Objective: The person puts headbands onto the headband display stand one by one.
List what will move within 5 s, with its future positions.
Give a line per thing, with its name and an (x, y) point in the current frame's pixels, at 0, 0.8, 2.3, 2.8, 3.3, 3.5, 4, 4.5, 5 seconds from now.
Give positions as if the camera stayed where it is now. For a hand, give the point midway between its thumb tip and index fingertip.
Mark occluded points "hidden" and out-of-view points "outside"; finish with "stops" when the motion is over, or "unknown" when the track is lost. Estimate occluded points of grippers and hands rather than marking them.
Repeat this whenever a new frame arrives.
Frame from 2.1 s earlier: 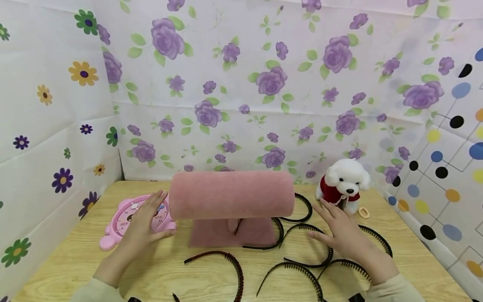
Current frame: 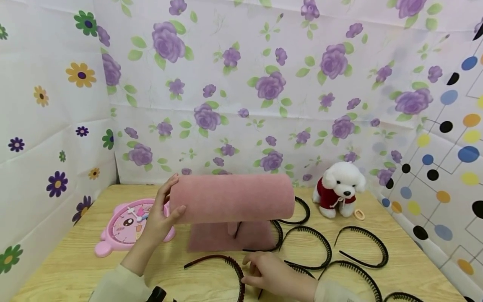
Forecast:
dark red toothed headband: (234, 264) (234, 264) (293, 239) (319, 232) (333, 212) (330, 204) (314, 187) (295, 188) (289, 190)
right hand: (240, 269) (232, 267) (280, 234) (301, 221) (314, 204) (314, 196) (302, 180) (283, 178) (280, 179)

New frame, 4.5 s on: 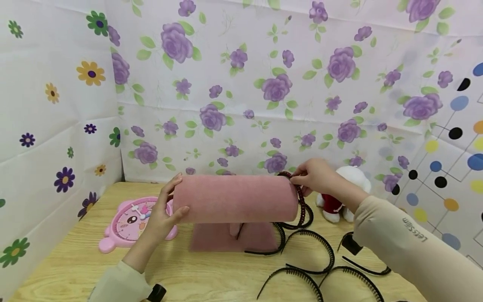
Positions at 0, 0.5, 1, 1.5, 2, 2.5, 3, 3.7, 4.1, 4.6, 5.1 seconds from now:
dark red toothed headband: (299, 190) (293, 192) (293, 191) (291, 193) (283, 194) (274, 194) (263, 195) (248, 196) (242, 196) (230, 197) (222, 197)
right hand: (288, 180) (284, 181) (285, 184) (282, 184) (275, 184) (267, 182) (257, 181) (243, 181) (235, 182) (226, 182) (216, 183)

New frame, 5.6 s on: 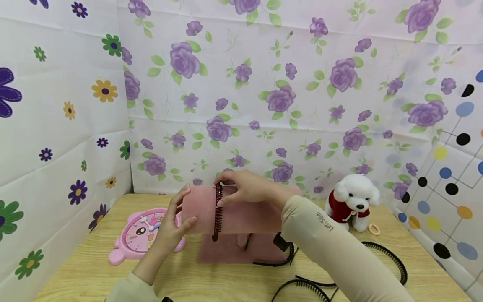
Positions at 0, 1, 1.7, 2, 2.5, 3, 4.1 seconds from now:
dark red toothed headband: (219, 208) (205, 208) stops
right hand: (214, 193) (200, 194) (197, 193) (199, 193) (219, 192) (240, 194) (297, 212)

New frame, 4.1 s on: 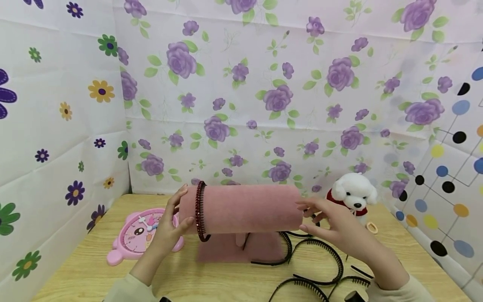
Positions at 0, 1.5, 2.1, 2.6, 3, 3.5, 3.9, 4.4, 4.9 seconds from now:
black toothed headband: (334, 253) (334, 253) (334, 253) (346, 238) (348, 241) (351, 239) (350, 234) (349, 228) (344, 220)
right hand: (294, 212) (326, 242) (330, 249) (330, 253) (331, 253) (333, 251) (333, 247) (332, 241) (330, 236)

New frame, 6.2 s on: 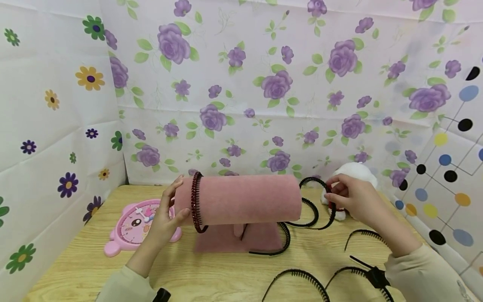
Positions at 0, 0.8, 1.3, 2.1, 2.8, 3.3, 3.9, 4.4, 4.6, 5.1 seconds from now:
black toothed headband: (328, 190) (315, 183) (304, 187) (293, 192) (291, 193) (291, 194) (291, 196) (289, 196) (286, 197) (278, 197)
right hand: (320, 189) (304, 178) (295, 183) (286, 188) (284, 185) (282, 187) (281, 192) (279, 191) (276, 191) (268, 191)

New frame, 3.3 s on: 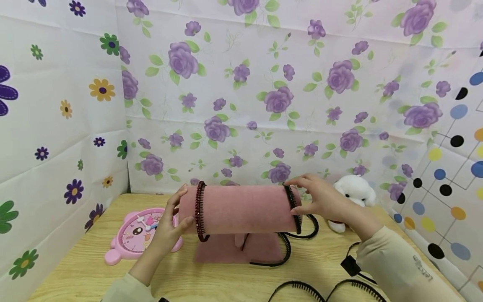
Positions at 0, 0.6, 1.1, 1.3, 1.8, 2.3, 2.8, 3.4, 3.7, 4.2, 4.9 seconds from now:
black toothed headband: (293, 203) (293, 205) (291, 205) (288, 205) (280, 205) (273, 205) (266, 206) (256, 206) (252, 206) (243, 207) (231, 207)
right hand: (284, 196) (283, 201) (281, 200) (278, 200) (270, 199) (264, 199) (256, 199) (248, 200) (243, 200) (235, 200) (223, 200)

